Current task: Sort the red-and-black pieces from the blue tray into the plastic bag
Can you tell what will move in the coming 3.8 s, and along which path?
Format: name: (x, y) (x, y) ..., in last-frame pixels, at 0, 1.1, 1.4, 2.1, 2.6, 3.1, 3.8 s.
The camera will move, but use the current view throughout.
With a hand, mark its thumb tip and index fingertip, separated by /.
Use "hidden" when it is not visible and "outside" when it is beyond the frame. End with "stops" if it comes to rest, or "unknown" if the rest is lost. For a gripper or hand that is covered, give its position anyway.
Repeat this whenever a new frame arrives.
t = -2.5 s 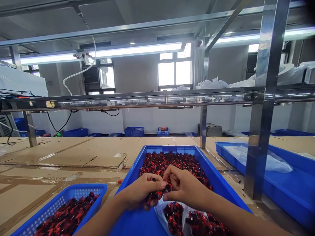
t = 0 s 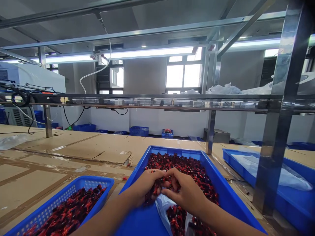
handful of red-and-black pieces: (156, 189) (161, 191) (162, 192) (162, 184) (163, 185) (158, 179) (156, 173)
left hand: (169, 172)/(168, 180) (170, 170)/(170, 182) (171, 174)/(174, 184) (170, 183)/(179, 190) (169, 184)/(179, 192) (167, 175)/(173, 181) (164, 167)/(166, 165)
right hand: (165, 190)/(165, 179) (172, 181)/(167, 171) (175, 180)/(170, 174) (182, 163)/(178, 166) (176, 168)/(174, 173) (175, 176)/(168, 171) (179, 178)/(170, 172)

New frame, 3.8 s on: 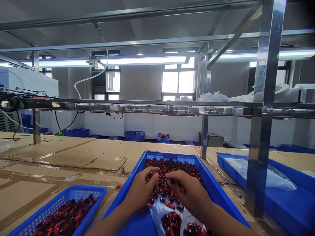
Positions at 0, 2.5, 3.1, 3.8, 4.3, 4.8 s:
handful of red-and-black pieces: (151, 178) (155, 182) (156, 192) (156, 185) (157, 187) (156, 182)
left hand: (159, 172)/(161, 170) (160, 189)/(161, 171) (161, 199)/(165, 202) (164, 184)/(167, 176) (160, 188)/(162, 165) (160, 184)/(157, 188)
right hand: (174, 183)/(165, 177) (156, 189)/(153, 182) (163, 189)/(160, 186) (172, 166)/(169, 167) (158, 182)/(156, 181) (158, 183)/(159, 176)

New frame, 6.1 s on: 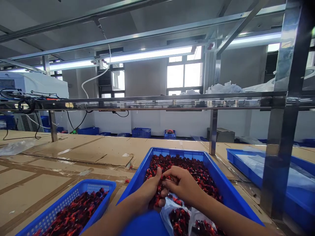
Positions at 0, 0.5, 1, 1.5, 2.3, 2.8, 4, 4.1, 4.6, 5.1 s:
left hand: (162, 166)/(165, 189) (164, 167)/(163, 188) (163, 168)/(165, 185) (165, 170)/(165, 171) (153, 161)/(165, 178) (164, 170)/(165, 183) (153, 161)/(163, 177) (153, 161)/(163, 178) (156, 162)/(165, 181) (152, 161)/(165, 180)
right hand: (166, 182)/(163, 180) (168, 184)/(165, 181) (168, 184)/(164, 181) (178, 166)/(178, 172) (166, 180)/(159, 175) (163, 184)/(158, 176) (156, 199)/(156, 194) (156, 200)/(156, 195) (160, 197)/(154, 192) (166, 176)/(169, 183)

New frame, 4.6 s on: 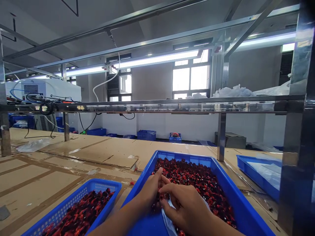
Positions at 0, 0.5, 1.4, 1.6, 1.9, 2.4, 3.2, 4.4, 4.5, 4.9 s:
handful of red-and-black pieces: (159, 196) (160, 196) (161, 195) (161, 195) (161, 196) (159, 197) (161, 197) (163, 188) (164, 188) (167, 181)
left hand: (161, 165)/(170, 185) (158, 164)/(170, 184) (162, 164)/(172, 188) (163, 165)/(172, 188) (164, 165)/(173, 188) (159, 163)/(169, 188) (168, 183)/(168, 185) (165, 178)/(170, 174) (165, 176)/(170, 174) (177, 184)/(177, 177)
right hand: (165, 201)/(160, 195) (172, 180)/(174, 187) (173, 184)/(176, 193) (173, 186)/(175, 195) (173, 186)/(176, 195) (166, 186)/(167, 199) (163, 218)/(168, 200) (167, 184)/(168, 189) (168, 181)/(170, 187) (176, 177)/(181, 186)

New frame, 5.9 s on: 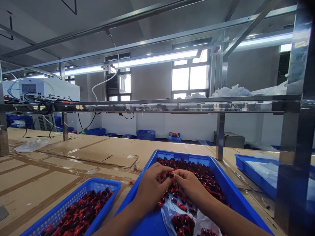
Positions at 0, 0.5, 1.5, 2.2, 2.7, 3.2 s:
handful of red-and-black pieces: (165, 177) (166, 180) (162, 193) (164, 182) (166, 182) (169, 184)
left hand: (170, 177)/(174, 171) (172, 180)/(171, 173) (159, 164)/(168, 170) (170, 188)/(168, 176) (169, 171)/(174, 173) (171, 173)/(174, 168)
right hand: (171, 173)/(173, 180) (174, 172)/(174, 179) (169, 195)/(162, 190) (175, 185)/(172, 181) (173, 184)/(171, 180) (172, 187)/(171, 183)

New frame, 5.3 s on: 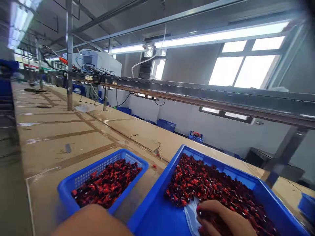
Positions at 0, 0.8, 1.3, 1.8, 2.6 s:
right hand: (198, 221)/(194, 214) (106, 174)/(107, 167) unknown

